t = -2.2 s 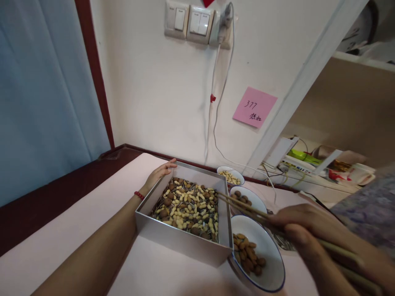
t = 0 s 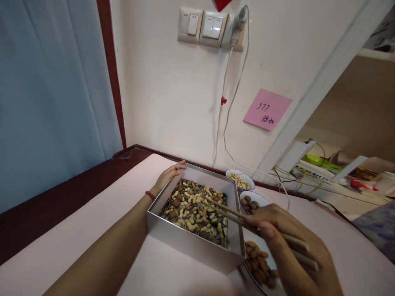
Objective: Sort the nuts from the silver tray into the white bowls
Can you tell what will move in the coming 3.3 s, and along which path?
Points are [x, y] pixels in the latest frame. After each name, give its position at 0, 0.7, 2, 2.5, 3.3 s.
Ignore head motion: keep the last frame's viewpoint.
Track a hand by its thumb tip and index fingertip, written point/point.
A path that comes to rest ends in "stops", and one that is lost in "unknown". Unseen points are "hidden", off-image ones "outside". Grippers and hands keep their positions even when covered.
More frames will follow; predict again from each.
pair of wooden chopsticks: [248, 222] [267, 203] [271, 210] [275, 195] [235, 218]
right hand: [262, 227]/[247, 229] [287, 204]/[272, 201] [295, 205]/[278, 207] [289, 197]/[277, 195] [237, 214]/[234, 227]

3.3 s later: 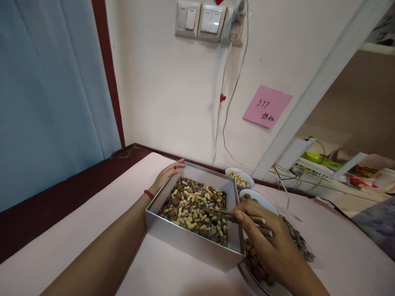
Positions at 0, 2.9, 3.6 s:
pair of wooden chopsticks: [235, 216] [286, 221] [246, 220]
right hand: [236, 213]/[233, 226] [299, 220]/[286, 216] [248, 212]/[247, 228]

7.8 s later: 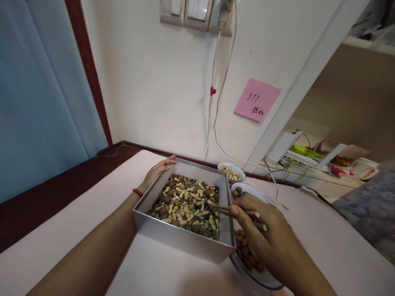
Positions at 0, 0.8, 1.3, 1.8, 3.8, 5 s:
pair of wooden chopsticks: [233, 212] [233, 212] hidden hidden [280, 218] [242, 215]

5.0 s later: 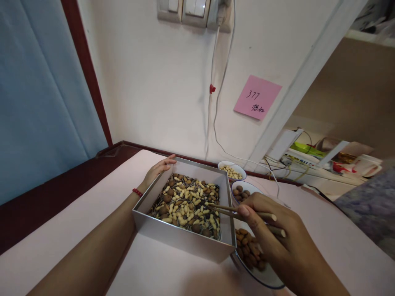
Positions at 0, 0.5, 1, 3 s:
pair of wooden chopsticks: [242, 215] [266, 215] [297, 215] [271, 228]

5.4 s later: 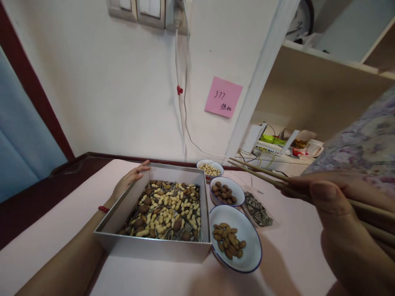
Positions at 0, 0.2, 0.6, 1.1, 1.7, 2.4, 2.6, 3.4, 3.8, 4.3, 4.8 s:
pair of wooden chopsticks: hidden [266, 194] [206, 202] [195, 210] [139, 232] [139, 193] [146, 189] [190, 213] [186, 211] [200, 207] [279, 186]

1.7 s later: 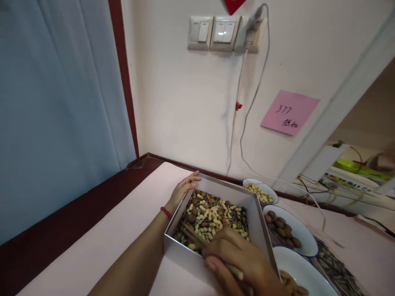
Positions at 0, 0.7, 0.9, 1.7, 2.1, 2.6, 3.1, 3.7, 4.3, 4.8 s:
pair of wooden chopsticks: [207, 247] [204, 205] [207, 201] [267, 250] [261, 245] [279, 247] outside outside hidden hidden
right hand: [213, 258]/[206, 265] [203, 199]/[202, 210] [203, 193]/[206, 207] [284, 251]/[271, 253] [270, 243]/[268, 264] [294, 248]/[283, 261] outside outside unknown

